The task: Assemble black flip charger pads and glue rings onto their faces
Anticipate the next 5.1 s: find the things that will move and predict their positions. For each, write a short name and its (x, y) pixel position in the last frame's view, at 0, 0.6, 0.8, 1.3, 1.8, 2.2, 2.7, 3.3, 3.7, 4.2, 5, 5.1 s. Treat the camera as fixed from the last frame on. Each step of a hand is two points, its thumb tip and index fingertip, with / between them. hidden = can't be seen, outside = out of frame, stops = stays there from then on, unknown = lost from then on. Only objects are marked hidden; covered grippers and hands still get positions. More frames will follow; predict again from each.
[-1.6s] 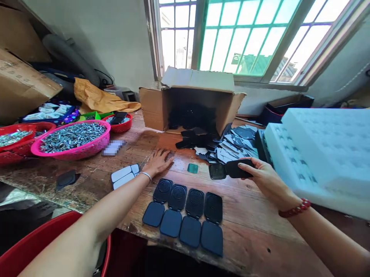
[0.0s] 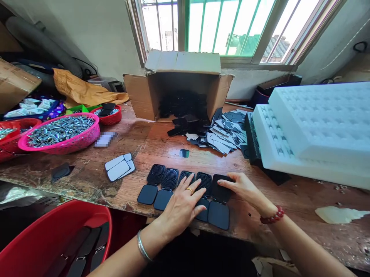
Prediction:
black flip charger pad: hidden hidden hidden hidden hidden hidden (199, 133) (231, 148) (245, 195) (240, 200) (238, 204) (237, 204)
left hand: (204, 208)/(206, 191) (206, 213)/(206, 191) (206, 212)/(206, 191) (207, 212)/(206, 192) (207, 211)/(207, 191) (208, 211)/(207, 191) (208, 211)/(207, 191) (206, 208)/(206, 192) (225, 215)/(223, 191) stops
right hand: (217, 180)/(224, 187) (204, 142)/(204, 142) (199, 133)/(198, 132) (202, 132)/(204, 132) (198, 133)/(200, 130) (199, 129)/(203, 127) (198, 132)/(198, 131) (247, 149)/(249, 152) (263, 210)/(271, 224) (235, 207)/(233, 183) (233, 216)/(230, 186) (232, 215)/(230, 186)

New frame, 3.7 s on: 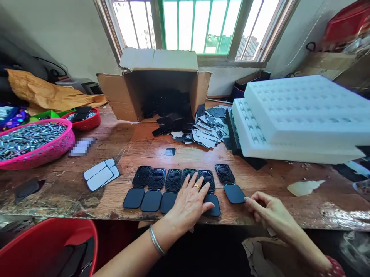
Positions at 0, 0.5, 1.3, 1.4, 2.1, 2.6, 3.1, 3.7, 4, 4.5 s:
black flip charger pad: (230, 184) (226, 189) (224, 194) (223, 193) (228, 193) stops
small white glue bottle: (304, 188) (304, 188) (304, 188) (304, 188) (306, 187) (265, 177) (241, 168) (237, 162) stops
left hand: (212, 205)/(209, 183) (212, 206)/(209, 184) (211, 205)/(209, 185) (210, 204)/(209, 184) (225, 211)/(221, 190) (234, 216)/(229, 192) stops
right hand: (245, 195)/(252, 206) (221, 196)/(218, 174) (220, 205)/(216, 178) (219, 204)/(216, 177) (296, 193)/(312, 193) (264, 184)/(264, 175) (245, 168)/(246, 166) (239, 157)/(239, 157) (235, 158)/(237, 158) (231, 158)/(237, 158)

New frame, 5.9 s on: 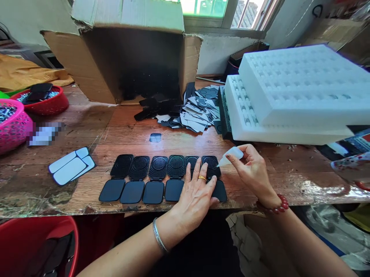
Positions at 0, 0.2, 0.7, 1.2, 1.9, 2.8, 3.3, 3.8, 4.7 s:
small white glue bottle: (232, 155) (225, 157) (218, 146) (231, 154) (224, 146) (208, 143) (207, 151) (194, 146) (201, 148)
left hand: (216, 200)/(216, 177) (216, 198)/(216, 176) (216, 197)/(216, 176) (216, 198)/(216, 177) (216, 197)/(217, 176) (198, 193)/(195, 175) (197, 193)/(195, 175) (197, 192)/(194, 174) (179, 189)/(178, 173)
right hand: (226, 154)/(232, 154) (220, 156)/(226, 157) (214, 144)/(219, 145) (226, 152)/(232, 153) (219, 146)/(225, 146) (201, 142)/(209, 142) (202, 151)/(208, 151) (190, 148)/(195, 149) (196, 145)/(203, 145)

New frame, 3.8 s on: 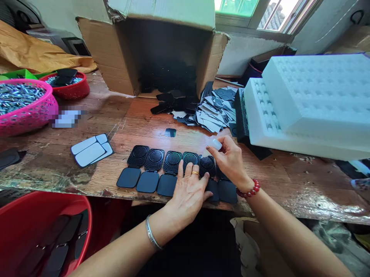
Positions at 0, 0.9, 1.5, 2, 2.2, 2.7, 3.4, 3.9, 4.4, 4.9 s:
small white glue bottle: (213, 145) (221, 148) (204, 141) (194, 148) (193, 142) (205, 149) (185, 137) (185, 143) (169, 144) (185, 147)
left hand: (210, 191)/(208, 173) (193, 185)/(193, 170) (190, 189)/(190, 172) (189, 189)/(189, 171) (190, 189)/(189, 172) (190, 191)/(189, 172) (173, 189)/(173, 171) (173, 189)/(174, 171) (172, 189)/(173, 170) (170, 189)/(171, 169)
right hand: (209, 147)/(214, 148) (216, 144)/(222, 145) (199, 141)/(205, 143) (189, 149)/(196, 151) (189, 144)/(195, 145) (199, 150)/(206, 151) (178, 138)/(185, 138) (179, 146)/(186, 146) (165, 145)/(172, 145) (181, 146)/(189, 147)

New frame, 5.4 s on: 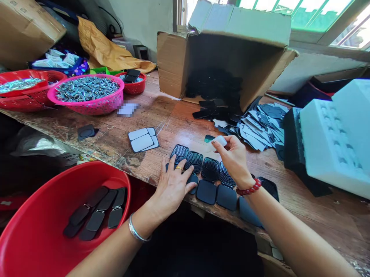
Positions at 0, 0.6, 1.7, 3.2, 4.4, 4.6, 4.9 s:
small white glue bottle: (218, 142) (212, 145) (210, 144) (193, 134) (192, 136) (190, 144) (209, 142)
left hand: (193, 182)/(193, 167) (196, 183)/(193, 167) (196, 183)/(193, 168) (180, 176)/(180, 161) (180, 173)/(180, 161) stops
right hand: (212, 141)/(218, 142) (207, 146)/(214, 148) (205, 146)/(212, 147) (189, 134)/(196, 135) (189, 139)/(196, 140) (188, 143)/(195, 145) (206, 138)/(210, 137)

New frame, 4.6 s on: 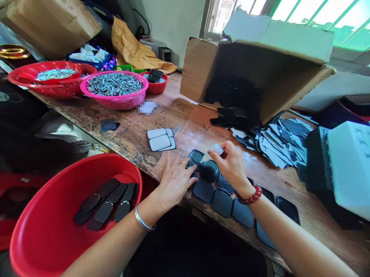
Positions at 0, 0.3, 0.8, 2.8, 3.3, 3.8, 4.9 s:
small white glue bottle: (214, 152) (233, 153) (311, 215) outside stops
thin metal ring: hidden hidden hidden hidden outside hidden (296, 208)
left hand: (196, 179)/(196, 167) (194, 178)/(196, 168) (194, 167)/(193, 157) unknown
right hand: (210, 150)/(217, 153) (229, 148)/(231, 147) (314, 221)/(302, 205) outside outside unknown

